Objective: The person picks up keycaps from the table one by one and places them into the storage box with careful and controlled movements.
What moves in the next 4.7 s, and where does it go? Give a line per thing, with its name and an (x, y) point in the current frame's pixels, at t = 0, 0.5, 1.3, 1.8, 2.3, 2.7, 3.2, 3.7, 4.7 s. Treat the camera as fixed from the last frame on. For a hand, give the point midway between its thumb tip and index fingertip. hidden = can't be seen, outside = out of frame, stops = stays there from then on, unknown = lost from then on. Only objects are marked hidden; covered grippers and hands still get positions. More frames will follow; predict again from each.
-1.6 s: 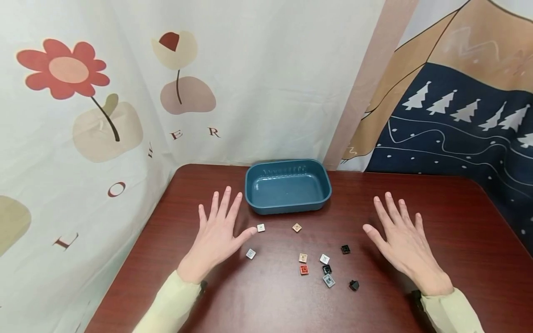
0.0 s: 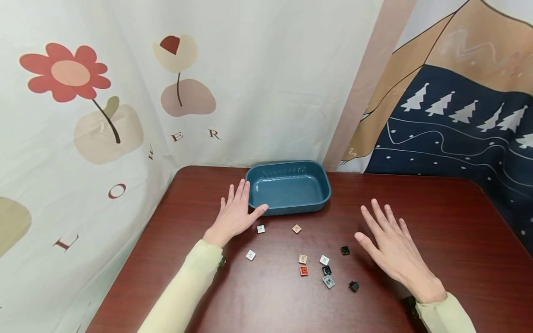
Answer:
black keycap: (345, 251) (345, 251) (345, 251) (345, 253) (345, 254) (344, 250) (341, 228) (332, 204) (314, 191)
right hand: (353, 222) (351, 224) (330, 247) (334, 257) (337, 258) (337, 252) (333, 229) (323, 207) (304, 193)

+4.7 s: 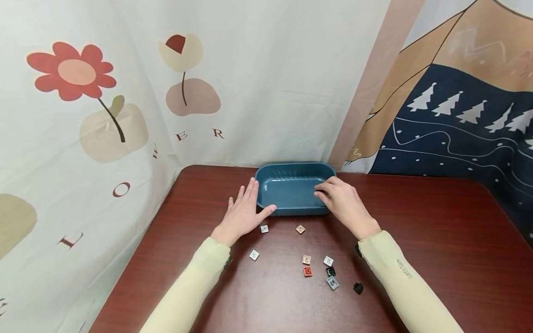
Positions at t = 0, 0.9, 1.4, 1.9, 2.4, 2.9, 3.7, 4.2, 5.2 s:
black keycap: (319, 191) (316, 203) stops
black keycap: (358, 288) (358, 288) (358, 288) (358, 288) (358, 288) (358, 287) (358, 285) (358, 282) (350, 247)
right hand: (308, 193) (310, 193) (319, 206) (327, 230) (332, 255) (334, 276) (346, 288) (349, 285) (340, 251)

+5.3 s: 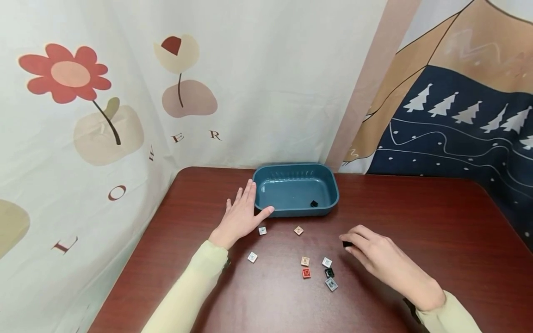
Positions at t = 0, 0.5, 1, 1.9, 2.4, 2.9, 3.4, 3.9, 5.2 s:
black keycap: (347, 244) (343, 222) (333, 203) (314, 191) (309, 192) (307, 193) (309, 199) (311, 206) (311, 206)
right hand: (338, 247) (333, 225) (323, 205) (303, 192) (298, 192) (296, 191) (298, 193) (298, 207) (301, 243)

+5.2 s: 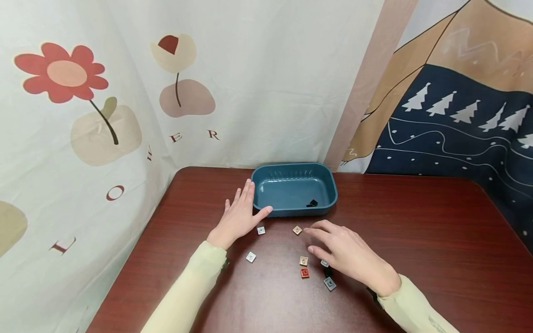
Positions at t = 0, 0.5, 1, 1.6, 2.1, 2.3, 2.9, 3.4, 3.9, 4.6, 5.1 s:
white keycap: (324, 264) (324, 264) (324, 261) (328, 256) (328, 254) (328, 253) (327, 240) (326, 230) (326, 212) (312, 196) (307, 197)
right hand: (299, 242) (305, 252) (309, 258) (318, 260) (318, 257) (319, 255) (318, 242) (317, 232) (316, 212) (303, 195) (298, 197)

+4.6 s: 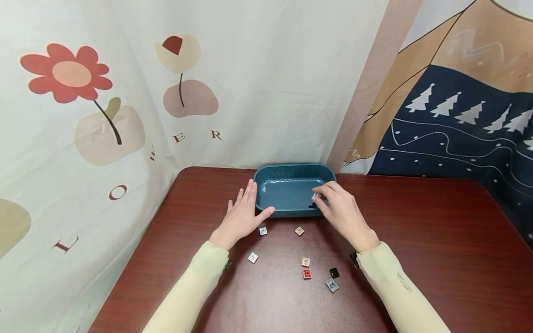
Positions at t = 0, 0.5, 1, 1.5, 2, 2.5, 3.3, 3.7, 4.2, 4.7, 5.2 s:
white keycap: (315, 197) (309, 197) (309, 197) (301, 198) stops
right hand: (306, 196) (301, 197) (300, 197) (298, 196) (299, 202) (301, 220) (308, 244) (316, 255) (321, 272) (323, 277) (327, 280)

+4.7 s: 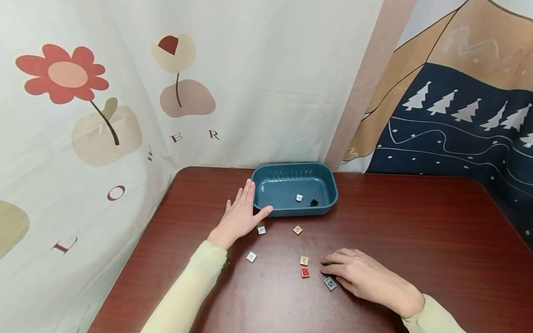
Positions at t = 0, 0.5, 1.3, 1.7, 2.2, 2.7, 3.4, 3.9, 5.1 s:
black keycap: (332, 275) (333, 274) (336, 267) (338, 263) (340, 251) (339, 237) (326, 220) (320, 207) (308, 196)
right hand: (321, 276) (325, 278) (329, 271) (330, 266) (331, 256) (329, 240) (317, 223) (310, 209) (298, 197)

